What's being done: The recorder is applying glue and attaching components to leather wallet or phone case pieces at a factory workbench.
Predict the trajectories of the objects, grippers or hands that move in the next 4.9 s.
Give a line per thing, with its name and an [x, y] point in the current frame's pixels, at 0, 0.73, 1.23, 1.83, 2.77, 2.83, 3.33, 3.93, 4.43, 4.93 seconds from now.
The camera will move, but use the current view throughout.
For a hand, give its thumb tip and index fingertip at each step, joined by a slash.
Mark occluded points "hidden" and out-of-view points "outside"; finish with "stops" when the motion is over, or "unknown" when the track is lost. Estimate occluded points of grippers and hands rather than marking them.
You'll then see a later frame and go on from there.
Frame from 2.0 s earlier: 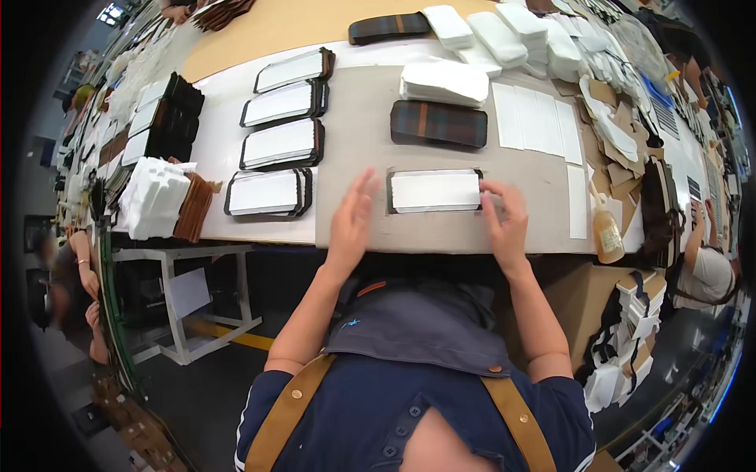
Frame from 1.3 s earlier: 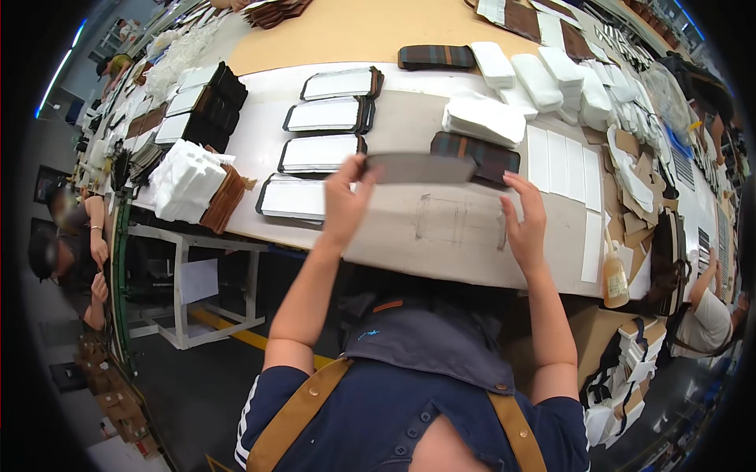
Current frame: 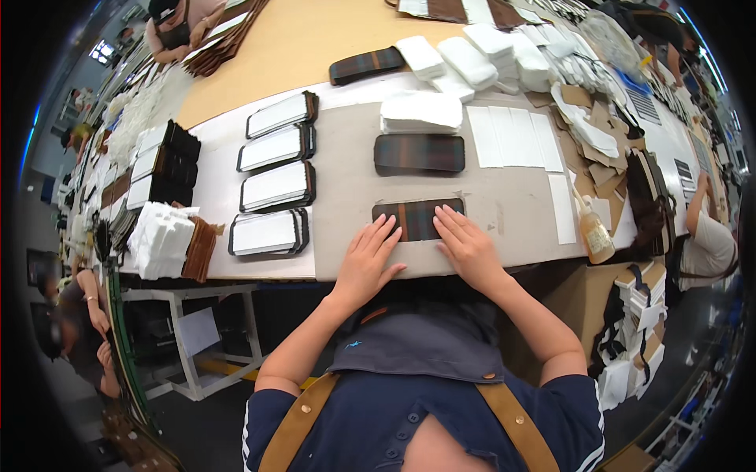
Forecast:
glue squeeze bottle: [594, 234] [594, 234] [615, 233] [532, 226] [521, 225] [521, 225] [521, 227] [522, 230] [528, 231] [516, 230]
left hand: [404, 265]/[402, 230] [418, 244]/[415, 215] [463, 245]/[464, 219] [383, 228]/[387, 213] [379, 233]/[378, 216] [379, 233]/[378, 215] [353, 218]/[353, 219] [342, 221]/[345, 234] [342, 219]/[344, 236] [371, 225]/[363, 228]
right hand: [441, 243]/[439, 221] [609, 232]/[629, 225] [617, 245]/[627, 239] [536, 238]/[563, 215] [531, 235]/[552, 215] [532, 235]/[551, 215] unknown

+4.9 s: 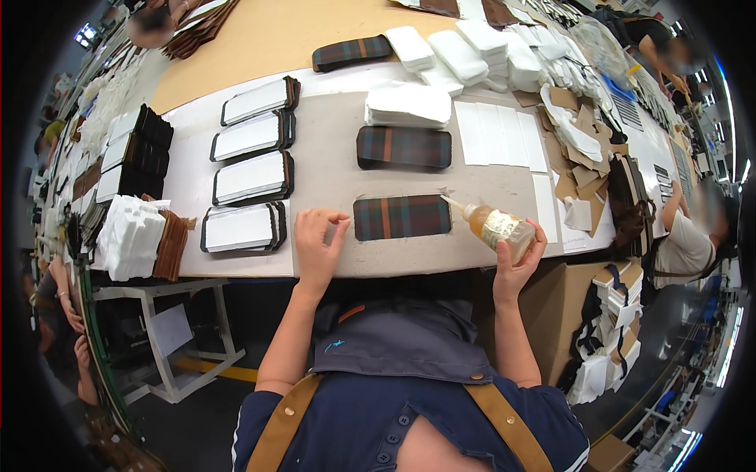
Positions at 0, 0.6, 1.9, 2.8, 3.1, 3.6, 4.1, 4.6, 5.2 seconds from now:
plaid fabric panel: [402, 217] [401, 217] [401, 217] [396, 218] [384, 220] [391, 222] [391, 222] [399, 217] [401, 217]
glue squeeze bottle: [500, 229] [506, 218] [500, 222] [447, 219] [414, 216] [413, 179] [403, 197] [505, 180] [504, 186]
left hand: [348, 221]/[340, 224] [353, 227]/[354, 218] [356, 230]/[355, 219] [359, 229]/[356, 218] [359, 229]/[354, 220] [344, 218]/[340, 216] [345, 219]/[341, 217] [378, 241]/[370, 223] [381, 242]/[370, 225]
right hand: [497, 240]/[528, 220] [527, 221]/[526, 204] [508, 224]/[521, 219] [456, 225]/[481, 211] [427, 223]/[456, 201] [442, 169]/[452, 152] [428, 186]/[437, 167] [530, 168]/[530, 157] [519, 176]/[525, 163]

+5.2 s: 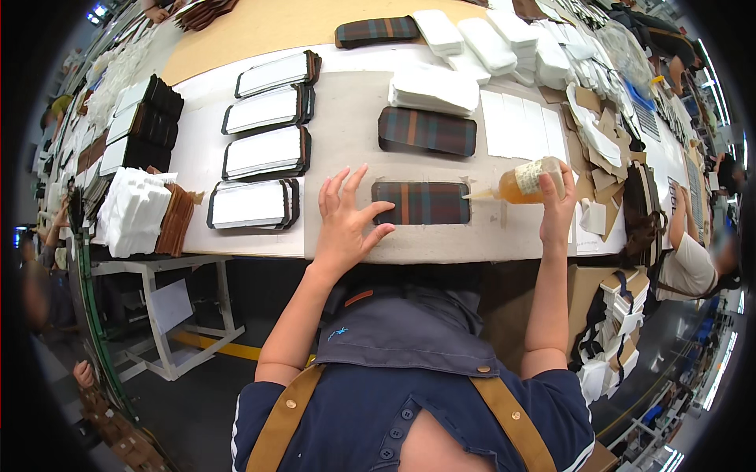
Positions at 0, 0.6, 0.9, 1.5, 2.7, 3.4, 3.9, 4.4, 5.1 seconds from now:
plaid fabric panel: [421, 203] [440, 221] stops
glue squeeze bottle: [530, 182] [537, 230] [520, 254] [476, 252] [600, 231] stops
thin white padding sheet: hidden hidden hidden hidden [434, 83] [424, 80] [503, 94] [440, 160] [424, 195]
left hand: [397, 228]/[386, 209] [374, 213]/[368, 196] [344, 197]/[348, 193] unknown
right hand: [542, 173]/[548, 159] [556, 233]/[551, 217] [524, 260]/[544, 250] [468, 263]/[506, 243] [467, 116]/[466, 101] [428, 81]/[432, 83] [498, 100]/[502, 94] [486, 189]/[455, 150] [459, 200]/[465, 205]

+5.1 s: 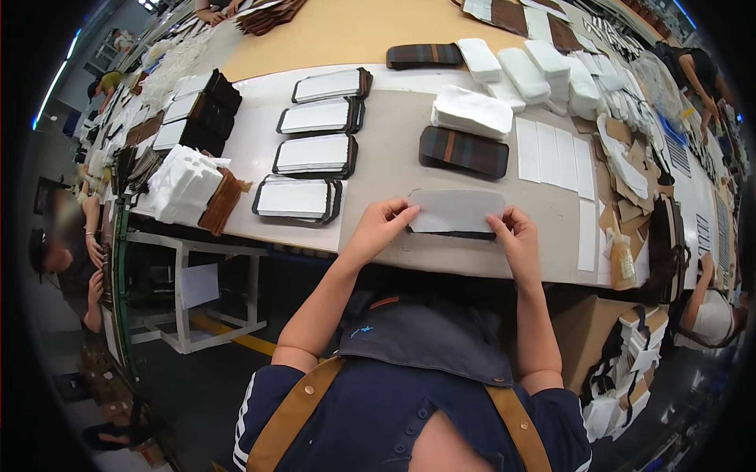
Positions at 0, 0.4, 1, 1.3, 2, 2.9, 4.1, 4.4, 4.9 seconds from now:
plaid fabric panel: [452, 234] [452, 234] [455, 214] stops
white card strip: [587, 236] [587, 236] [587, 236] [587, 236] [587, 236] [587, 236] [443, 251] [448, 237] [452, 216]
left hand: [418, 213]/[421, 218] [419, 218]/[406, 217] [417, 219]/[404, 217] [417, 219]/[404, 204] [414, 218]/[418, 207] [421, 253]/[409, 204] [421, 251]/[411, 247] [417, 236]/[411, 226] [407, 229]/[407, 210]
right hand: [488, 219]/[493, 225] [483, 230]/[497, 229] [481, 229]/[494, 229] [486, 228]/[496, 229] [486, 228]/[490, 212] [493, 255]/[520, 213] [459, 271]/[473, 230] [463, 258]/[473, 217] [467, 235]/[471, 201]

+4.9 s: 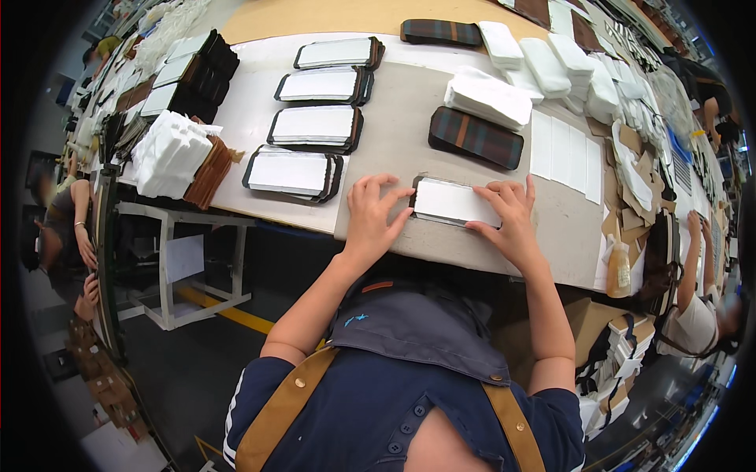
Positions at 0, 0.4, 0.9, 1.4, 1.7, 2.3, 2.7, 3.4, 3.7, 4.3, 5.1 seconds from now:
plaid fabric panel: [456, 203] [456, 203] [456, 203] [456, 203] [456, 203] [456, 203] [456, 203] [449, 198] [331, 67] [340, 53] [340, 53]
white card strip: [455, 202] [455, 202] [456, 203] [455, 204] [453, 204] [460, 203] [453, 204] [449, 200] [333, 68] [340, 53] [340, 53]
plaid fabric panel: [476, 137] [476, 137] [476, 137] [476, 137] [476, 137] [476, 137] [476, 137] [476, 137] [476, 137] [478, 137] [458, 202]
right hand: [470, 224]/[478, 189] [470, 224]/[477, 189] [471, 224]/[478, 189] [496, 214]/[493, 196] [494, 213]/[492, 198] [468, 229]/[484, 192] [467, 244]/[486, 203] [503, 202]/[511, 194] [488, 171]/[495, 145] [494, 165]/[495, 152] [478, 238]/[486, 217]

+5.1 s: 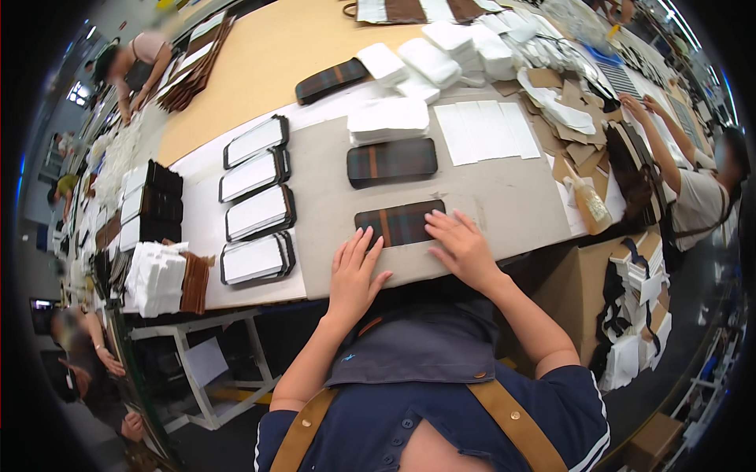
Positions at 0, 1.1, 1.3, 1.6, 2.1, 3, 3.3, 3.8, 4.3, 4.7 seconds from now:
glue squeeze bottle: [591, 206] [587, 200] [537, 204] [506, 220] [501, 216] [461, 219] [439, 217] [423, 187] [421, 205] [497, 176]
left hand: [389, 273]/[381, 239] [431, 234]/[444, 214] [430, 234]/[438, 214] [365, 244]/[366, 229] [364, 247]/[363, 232] [365, 247]/[364, 233] [365, 245]/[364, 234] [360, 244]/[358, 236] [359, 243]/[357, 236] [370, 245]/[369, 232]
right hand: [435, 247]/[433, 226] [613, 215]/[599, 191] [553, 215]/[563, 186] [507, 225]/[531, 204] [503, 217]/[525, 204] [459, 224]/[485, 203] [434, 224]/[461, 199] [416, 186]/[430, 156] [413, 204]/[421, 170] [509, 164]/[510, 148]

